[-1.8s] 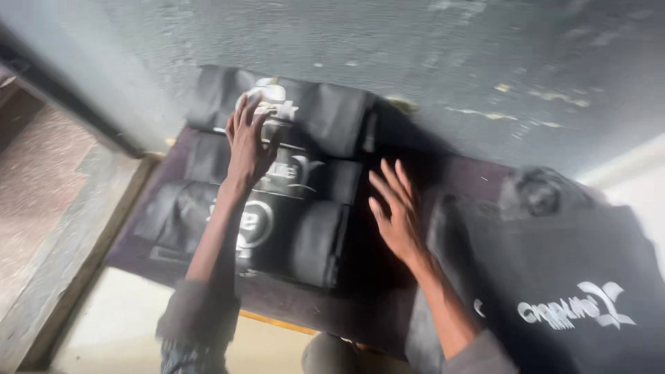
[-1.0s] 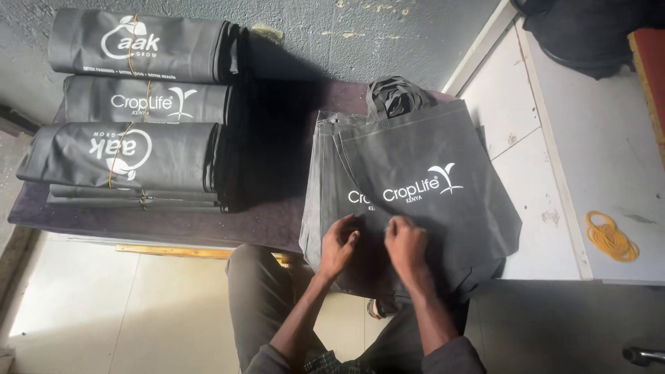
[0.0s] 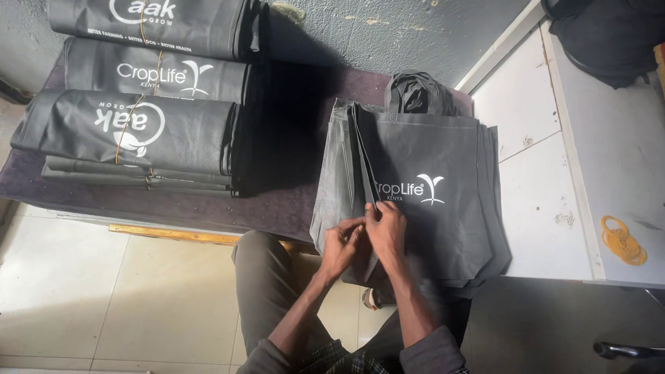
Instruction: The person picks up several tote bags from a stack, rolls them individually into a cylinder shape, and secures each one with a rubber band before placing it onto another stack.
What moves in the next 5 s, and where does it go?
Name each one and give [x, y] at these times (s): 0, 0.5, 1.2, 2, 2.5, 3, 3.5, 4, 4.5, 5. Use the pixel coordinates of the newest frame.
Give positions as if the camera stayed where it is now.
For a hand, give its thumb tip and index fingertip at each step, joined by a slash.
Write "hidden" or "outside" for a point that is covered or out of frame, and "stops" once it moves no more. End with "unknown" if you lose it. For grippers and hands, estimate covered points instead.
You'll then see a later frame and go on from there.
bunch of grey printed tote bags: [416, 195] [430, 198] [437, 189] [430, 199] [496, 185] [428, 195] [427, 201] [531, 179] [434, 196] [441, 195]
left hand: [364, 227]/[370, 220] [400, 249]/[400, 226] [362, 212]/[357, 214] [380, 233]/[388, 214] [331, 215]/[319, 201] [354, 218]/[352, 206] [363, 228]/[360, 206] [351, 207]/[347, 201] [389, 217]/[393, 203] [382, 239]/[385, 214]
right hand: [368, 205]/[373, 204] [409, 208]/[404, 194] [401, 206]/[377, 175] [397, 207]/[396, 186] [552, 192]/[543, 156] [381, 202]/[372, 192] [393, 203]/[398, 196] [550, 217]/[551, 167] [403, 203]/[400, 193] [426, 204]/[425, 191]

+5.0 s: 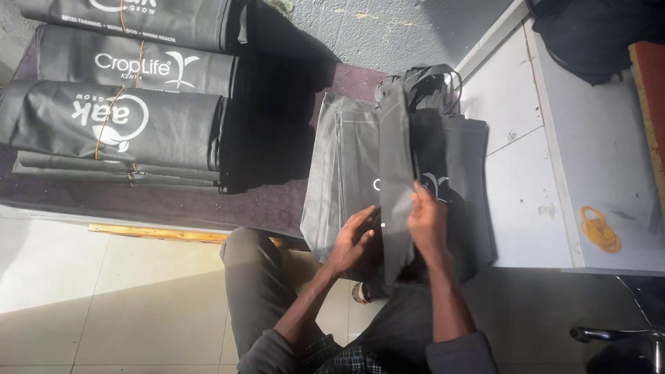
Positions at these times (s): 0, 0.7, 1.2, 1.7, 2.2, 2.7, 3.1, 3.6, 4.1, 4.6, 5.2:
bunch of grey printed tote bags: [428, 189] [412, 198] [385, 212] [385, 196] [396, 188] [394, 190] [396, 188] [392, 188] [398, 200] [391, 218] [400, 223]
left hand: [373, 232]/[375, 207] [361, 168]/[331, 153] [325, 178]/[321, 167] [336, 172]/[342, 164] [350, 157]/[347, 146] [342, 159]/[345, 149] [338, 156]/[341, 153] [320, 136]/[339, 125] [376, 226]/[379, 222] [350, 291]/[347, 300] [397, 237]/[381, 186]
right hand: [415, 197]/[414, 185] [360, 232]/[360, 209] [441, 170]/[455, 163] [442, 170]/[453, 155] [455, 167]/[474, 161] [448, 176]/[448, 172] [480, 181]/[451, 173] [411, 174]/[408, 159] [412, 213]/[414, 215] [413, 245]/[408, 242] [432, 200]/[450, 183]

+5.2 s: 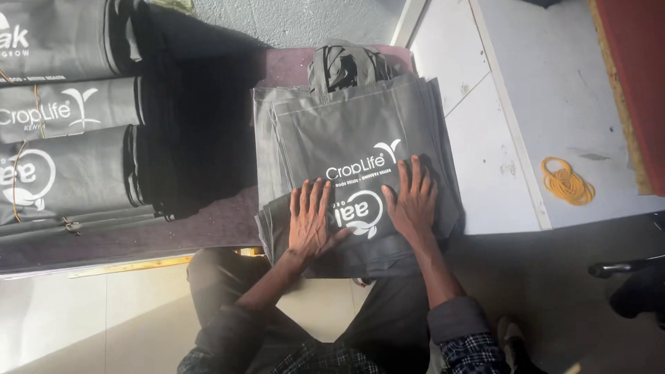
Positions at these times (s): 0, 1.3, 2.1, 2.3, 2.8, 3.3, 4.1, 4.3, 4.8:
bunch of grey printed tote bags: [355, 218] [394, 242] [456, 293] [448, 287] [456, 264] [342, 262] [331, 263] [339, 263] [342, 243]
yellow rubber band: hidden hidden [561, 169] [581, 159] [471, 131] hidden hidden hidden [264, 197]
left hand: [355, 234]/[328, 183] [393, 283]/[387, 241] [556, 169]/[553, 168] [566, 164]/[569, 163] [473, 132]/[463, 136] [341, 222]/[342, 211] [316, 220]/[321, 225] [320, 206]/[326, 208] [264, 188]/[267, 169]
right hand: [383, 187]/[401, 163] [419, 226]/[413, 225] [492, 294]/[479, 299] [484, 287]/[473, 278] [488, 269]/[487, 257] [354, 231]/[359, 213] [343, 241]/[350, 225] [351, 242]/[353, 227] [345, 230]/[348, 209]

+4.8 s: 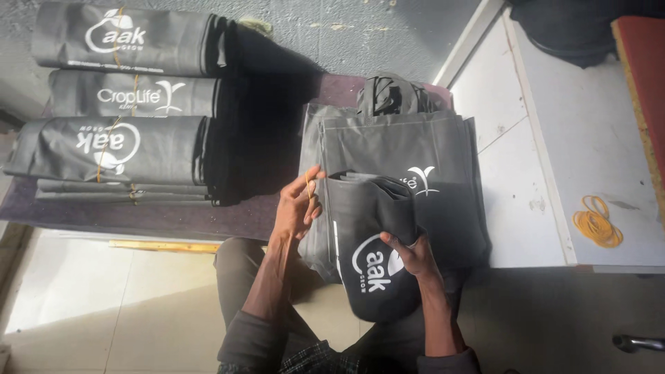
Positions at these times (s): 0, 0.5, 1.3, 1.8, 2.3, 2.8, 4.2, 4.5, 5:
bunch of grey printed tote bags: [374, 247] [352, 251] [367, 253] [376, 238] [351, 223] [366, 214] [359, 193] [347, 192] [212, 116]
yellow rubber band: [312, 193] [307, 195] [374, 221] [378, 230] [355, 228] [365, 218] [353, 194] [344, 192] [209, 117]
left hand: [314, 184]/[319, 169] [308, 226]/[327, 181] [341, 257]/[356, 244] [368, 263]/[346, 216] [347, 233]/[331, 216] [334, 208]/[327, 196] [288, 190]/[277, 194] [278, 184]/[286, 195] [90, 127]/[126, 163]
right hand: [378, 235]/[383, 217] [370, 245]/[360, 231] [367, 216]/[382, 215] [390, 209]/[394, 212] [380, 240]/[394, 243] [379, 215]/[380, 226] [409, 205]/[435, 193] [406, 205]/[426, 207] [303, 134]/[336, 107]

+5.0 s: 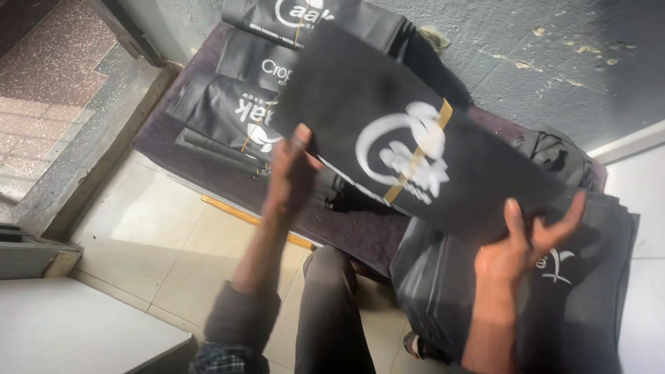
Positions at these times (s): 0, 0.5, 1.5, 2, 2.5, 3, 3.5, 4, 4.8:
bunch of grey printed tote bags: [421, 151] [296, 81] [284, 79] stops
yellow rubber band: [420, 152] [289, 77] [283, 80] stops
bunch of grey printed tote bags: [530, 275] [530, 275] [530, 275] [524, 271] [541, 275] [551, 279] [532, 275] [544, 279] [547, 280]
left hand: [306, 127]/[315, 169] [236, 64]/[168, 28] [449, 297]/[447, 281] [469, 293]/[474, 281] [464, 284]/[459, 272] [465, 283]/[461, 265] [459, 293]/[463, 260] [438, 285]/[437, 265] [490, 305]/[490, 302]
right hand: [509, 202]/[584, 196] [357, 94]/[361, 81] [513, 290]/[538, 271] [483, 296]/[486, 294] [509, 307]/[554, 269] [529, 315]/[514, 279] [481, 296]/[484, 278] [564, 323]/[562, 313] [547, 322]/[563, 292]

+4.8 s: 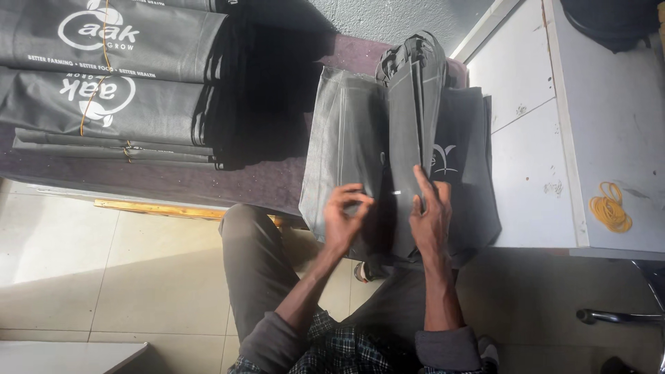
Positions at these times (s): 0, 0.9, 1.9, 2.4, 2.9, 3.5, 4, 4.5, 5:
bunch of grey printed tote bags: [421, 168] [424, 170] [425, 169] [433, 164] [414, 163] [392, 169] [354, 183] [362, 216] [434, 90]
left hand: [371, 201]/[370, 198] [359, 197]/[348, 181] [407, 215]/[411, 216] [313, 183]/[295, 165] [344, 186]/[336, 172] [325, 157]/[324, 169] [300, 175]/[293, 161] [292, 203]/[290, 177] [332, 85]/[327, 74]
right hand: [418, 199]/[419, 168] [424, 194]/[421, 171] [405, 190]/[417, 171] [439, 180]/[437, 139] [418, 185]/[417, 147] [317, 201]/[329, 177] [430, 184]/[443, 179] [420, 178]/[443, 177] [553, 138]/[588, 107]

